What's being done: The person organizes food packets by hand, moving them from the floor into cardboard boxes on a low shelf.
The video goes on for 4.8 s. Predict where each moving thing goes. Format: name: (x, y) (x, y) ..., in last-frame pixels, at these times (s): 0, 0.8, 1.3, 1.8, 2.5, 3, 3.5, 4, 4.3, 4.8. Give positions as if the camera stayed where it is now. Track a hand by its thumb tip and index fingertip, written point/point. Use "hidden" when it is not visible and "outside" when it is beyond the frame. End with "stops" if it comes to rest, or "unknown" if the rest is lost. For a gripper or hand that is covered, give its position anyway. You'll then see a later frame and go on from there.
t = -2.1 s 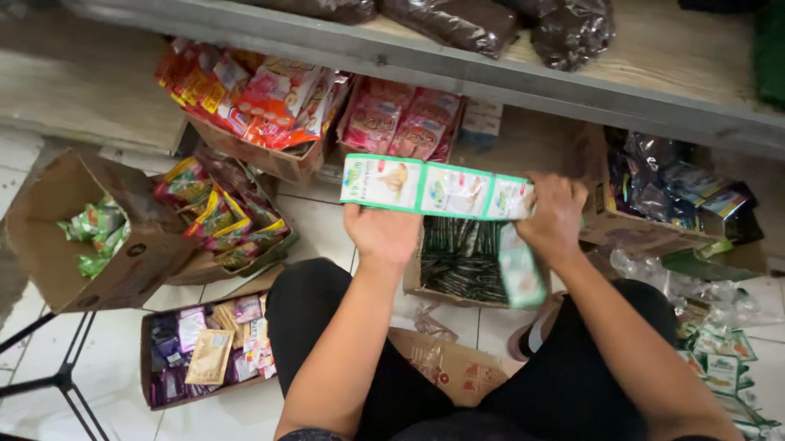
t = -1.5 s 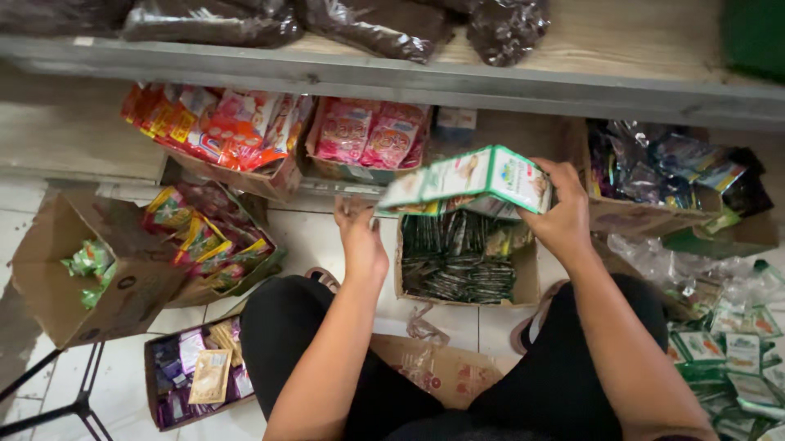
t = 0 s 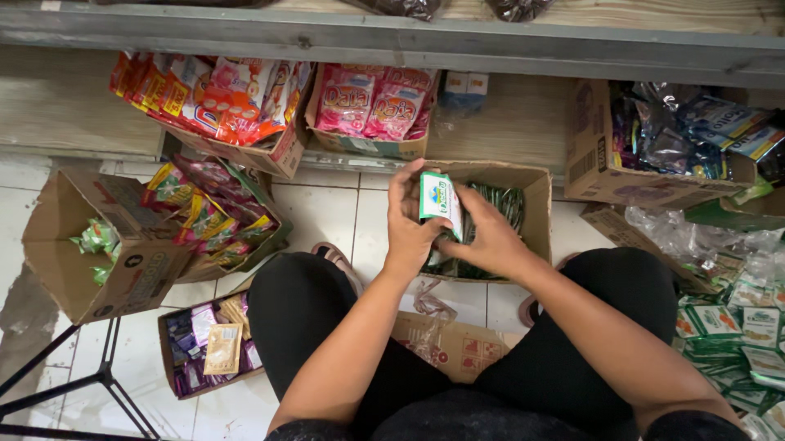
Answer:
green and white garlic sachet strip: (440, 203) (415, 215) (454, 169) (493, 164) (446, 197) (459, 197) (474, 205) (469, 202) (467, 213) (454, 233)
left hand: (457, 221)/(417, 163) (382, 179)/(402, 153) (444, 196)/(442, 179) (442, 191)/(457, 206) (437, 197)/(430, 169) (462, 208)/(445, 186) (474, 226)/(454, 192) (449, 209)/(424, 175) (452, 216)/(451, 168) (418, 188)/(458, 191)
right hand: (441, 246)/(450, 179) (438, 244)/(433, 221) (459, 212)/(461, 186) (495, 179)/(505, 153) (465, 230)/(476, 204) (466, 217)/(494, 162) (465, 233)/(473, 179) (472, 226)/(470, 204) (459, 242)/(451, 223) (454, 273)/(462, 244)

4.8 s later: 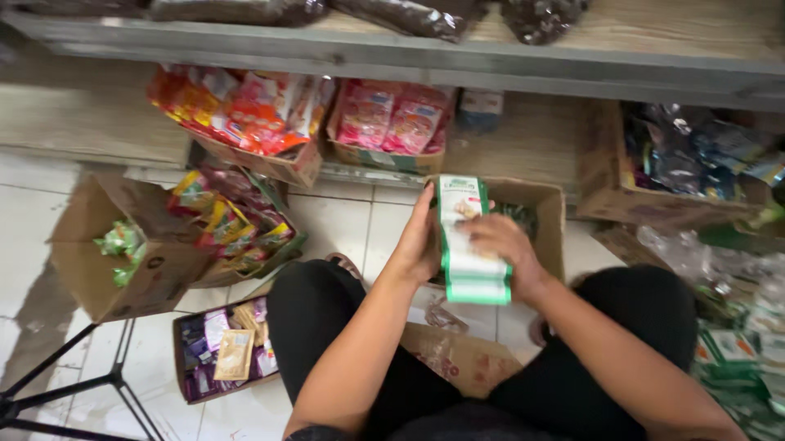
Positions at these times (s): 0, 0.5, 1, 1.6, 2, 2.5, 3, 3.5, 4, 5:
green and white garlic sachet strip: (469, 235) (483, 205) (468, 202) (479, 230) (467, 200) (473, 208) (453, 190) (443, 190) hidden hidden
left hand: (433, 190)/(473, 194) (442, 184)/(456, 173) (476, 206)/(447, 179) (450, 190)/(473, 194) (438, 181)/(432, 172) (388, 181)/(382, 170) (385, 179)/(386, 166) (397, 184)/(401, 171) (538, 258)/(556, 206) (607, 362)/(640, 338)
right hand: (467, 275)/(477, 246) (482, 242)/(517, 177) (471, 229)/(497, 169) (494, 211)/(474, 175) (470, 202)/(468, 181) (470, 212)/(485, 194) (436, 201)/(470, 180) (427, 211)/(444, 170) (555, 262)/(602, 218) (604, 361)/(648, 367)

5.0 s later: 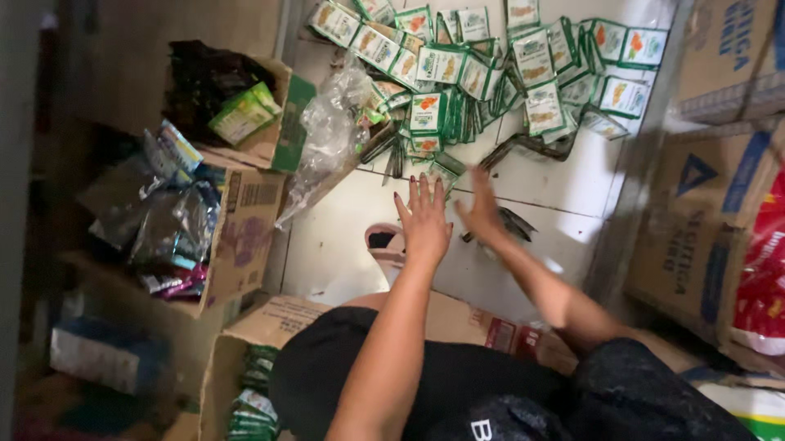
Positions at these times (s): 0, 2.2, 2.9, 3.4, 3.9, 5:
long green and white spice sachet strip: hidden outside outside (150, 356) hidden (150, 422)
green and white spice sachet strip: hidden outside outside (236, 416) (254, 421) outside
left hand: (447, 223)/(433, 183) outside outside outside/(183, 439) outside outside
right hand: (456, 199)/(471, 164) outside outside (212, 346)/(146, 330) unknown

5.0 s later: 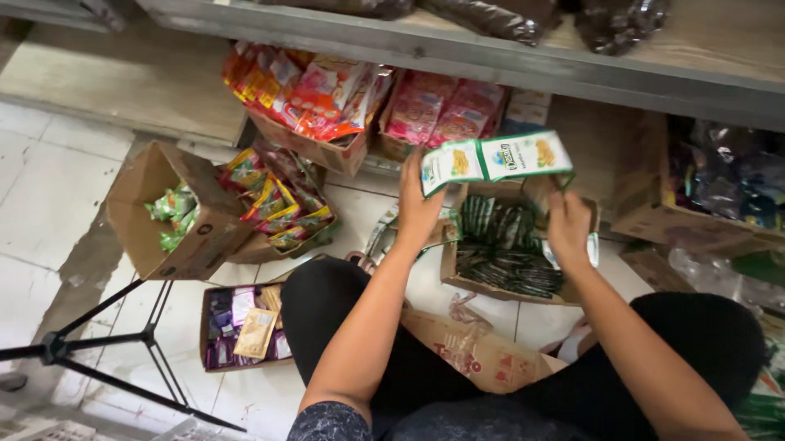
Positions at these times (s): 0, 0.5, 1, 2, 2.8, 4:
long green and white spice sachet strip: (500, 162) (506, 193) (492, 176) (460, 203) (444, 192) (483, 213)
left hand: (446, 186)/(423, 149) (477, 206)/(470, 181) (474, 200)/(483, 202) (444, 176)/(437, 181) (433, 184)/(428, 167) (464, 197)/(473, 190)
right hand: (552, 195)/(553, 206) (541, 189)/(527, 177) (509, 199)/(503, 177) (465, 234)/(466, 219) (450, 206)/(480, 161) (520, 219)/(497, 192)

